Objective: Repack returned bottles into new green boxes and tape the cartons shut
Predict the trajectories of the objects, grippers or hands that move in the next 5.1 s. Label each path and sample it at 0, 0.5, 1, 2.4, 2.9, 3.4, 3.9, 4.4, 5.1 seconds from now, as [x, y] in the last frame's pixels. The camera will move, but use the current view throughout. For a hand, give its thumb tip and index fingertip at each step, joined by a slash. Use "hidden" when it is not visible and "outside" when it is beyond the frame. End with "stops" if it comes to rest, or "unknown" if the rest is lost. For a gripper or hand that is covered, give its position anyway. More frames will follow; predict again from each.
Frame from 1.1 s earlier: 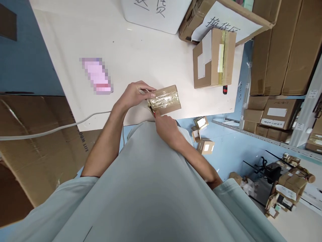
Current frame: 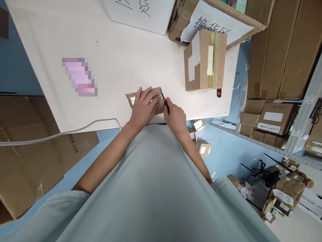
small taped cardboard carton: [146, 101] [147, 102] [147, 103] [147, 106] [145, 105] [133, 110] [157, 103] [162, 101] [162, 101]
red and black utility knife: [167, 106] [166, 107] [167, 112] [166, 111] [172, 118] [163, 109] [181, 112] [160, 107] [176, 100]
left hand: [160, 102]/[164, 99] [159, 102]/[164, 100] [160, 104]/[164, 100] [159, 106]/[162, 102] [156, 108]/[159, 103] [130, 117]/[131, 108] [145, 109]/[137, 96] [147, 106]/[148, 99] [147, 106]/[148, 98]
right hand: [167, 107]/[167, 98] [170, 117]/[171, 106] [169, 119]/[171, 112] [169, 120]/[170, 108] [169, 117]/[167, 118] [160, 101]/[161, 106] [177, 103]/[178, 109] [158, 108]/[160, 107] [180, 101]/[177, 102]

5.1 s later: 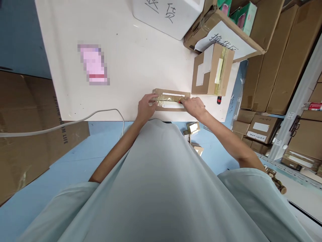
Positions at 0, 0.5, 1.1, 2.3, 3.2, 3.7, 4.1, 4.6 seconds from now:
small taped cardboard carton: [171, 100] [171, 101] [161, 101] [174, 100] [176, 100] [173, 97] [173, 100] [175, 103]
red and black utility knife: [184, 101] [200, 105] [200, 106] [173, 108] [192, 118] [196, 105] [195, 105] [196, 115]
left hand: [156, 103]/[158, 96] [157, 102]/[157, 96] [138, 101]/[138, 93] [167, 92]/[164, 91] [175, 98]/[178, 96] [186, 103]/[190, 101] [187, 105]/[190, 104] [185, 109]/[190, 108]
right hand: [188, 103]/[185, 103] [192, 106]/[190, 105] [185, 105]/[180, 107] [169, 109]/[168, 102] [190, 118]/[190, 112] [190, 106]/[191, 99] [191, 109]/[190, 104] [192, 120]/[190, 118]

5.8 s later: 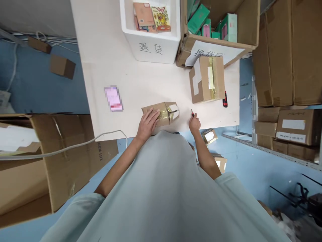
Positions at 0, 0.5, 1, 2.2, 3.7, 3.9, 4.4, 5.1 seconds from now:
small taped cardboard carton: [161, 114] [153, 113] [169, 108] stops
clear plastic packing wrap: hidden hidden hidden [171, 105] [168, 109] [168, 110] [172, 83] [170, 84]
left hand: [157, 120]/[160, 112] [136, 116]/[134, 111] [151, 111]/[151, 114] [168, 119]/[173, 115] [165, 110]/[167, 111] [163, 111]/[168, 111] [163, 80]/[169, 80] [164, 88]/[165, 80]
right hand: [193, 118]/[196, 114] [173, 111]/[171, 114] [186, 107]/[185, 105] [184, 102]/[182, 100] [174, 110]/[170, 110] [174, 111]/[171, 111] [178, 84]/[174, 82] [179, 87]/[176, 81]

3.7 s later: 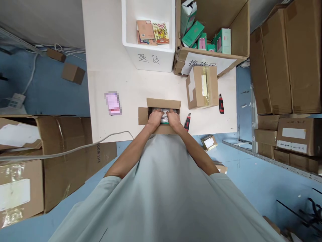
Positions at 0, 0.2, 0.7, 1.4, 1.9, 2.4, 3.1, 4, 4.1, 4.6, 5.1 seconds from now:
green bottle box: [165, 121] [165, 121] [165, 121] [165, 121] [167, 119] [166, 117] [169, 112] [120, 110] [124, 115] [128, 116] [128, 116]
clear plastic packing wrap: [165, 114] [165, 116] [168, 90] [167, 91] [163, 87] [163, 87] [163, 87] [163, 87] [163, 87] [163, 87] [162, 92]
left hand: [160, 115]/[164, 116] [159, 117]/[164, 117] [158, 88]/[164, 88] [160, 94]/[161, 87] [163, 118]/[166, 117] [162, 120]/[167, 115] [159, 117]/[162, 110] [120, 113]/[119, 109] [123, 117]/[122, 113] [130, 107]/[132, 100] [148, 106]/[147, 87]
right hand: [170, 115]/[167, 115] [170, 117]/[167, 116] [172, 91]/[169, 89] [174, 94]/[172, 89] [175, 117]/[171, 115] [174, 118]/[170, 115] [178, 112]/[179, 107] [121, 119]/[126, 108] [122, 123]/[129, 112] [135, 108]/[134, 103] [175, 95]/[177, 90]

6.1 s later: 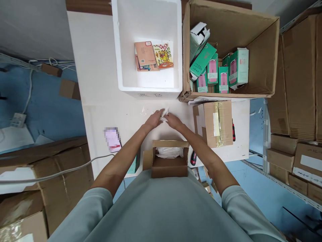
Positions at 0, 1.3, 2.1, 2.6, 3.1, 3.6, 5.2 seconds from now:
small taped cardboard carton: [170, 158] [170, 158] [170, 158] [170, 158] [170, 158] [170, 158] [160, 125]
clear plastic packing wrap: [165, 115] [171, 130] [167, 121] [170, 151] [170, 121] [168, 119] [162, 125]
left hand: [161, 122]/[164, 112] [162, 140]/[163, 130] [164, 122]/[165, 122] [166, 151]/[169, 147] [166, 126]/[167, 117] [164, 121]/[165, 119] [144, 131]/[143, 125]
right hand: [167, 122]/[163, 118] [179, 139]/[179, 131] [171, 123]/[170, 122] [171, 150]/[171, 147] [174, 126]/[175, 120] [173, 122]/[170, 120] [178, 129]/[177, 127]

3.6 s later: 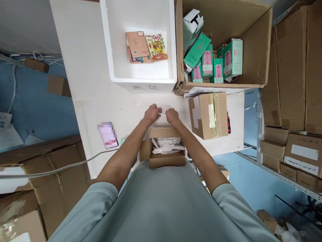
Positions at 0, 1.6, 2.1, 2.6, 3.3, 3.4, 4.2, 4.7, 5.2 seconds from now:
small taped cardboard carton: [167, 147] [156, 119] stops
green bottle box: [127, 149] [127, 149] [127, 153] [150, 157] [175, 178] [177, 173] [178, 163] [184, 180] [185, 185]
clear plastic packing wrap: [164, 114] [157, 119] stops
left hand: [159, 116]/[161, 113] [139, 125]/[138, 119] [136, 159]/[128, 154] [159, 162]/[152, 154] [171, 160]/[166, 145] [175, 159]/[168, 144] [168, 156]/[162, 144] [171, 164]/[165, 155] [173, 168]/[174, 164]
right hand: [169, 116]/[166, 115] [174, 122]/[173, 121] [167, 153]/[168, 150] [155, 166]/[163, 149] [176, 181]/[176, 159] [176, 175]/[179, 154] [182, 161]/[181, 149] [186, 176]/[177, 161] [192, 177]/[182, 165]

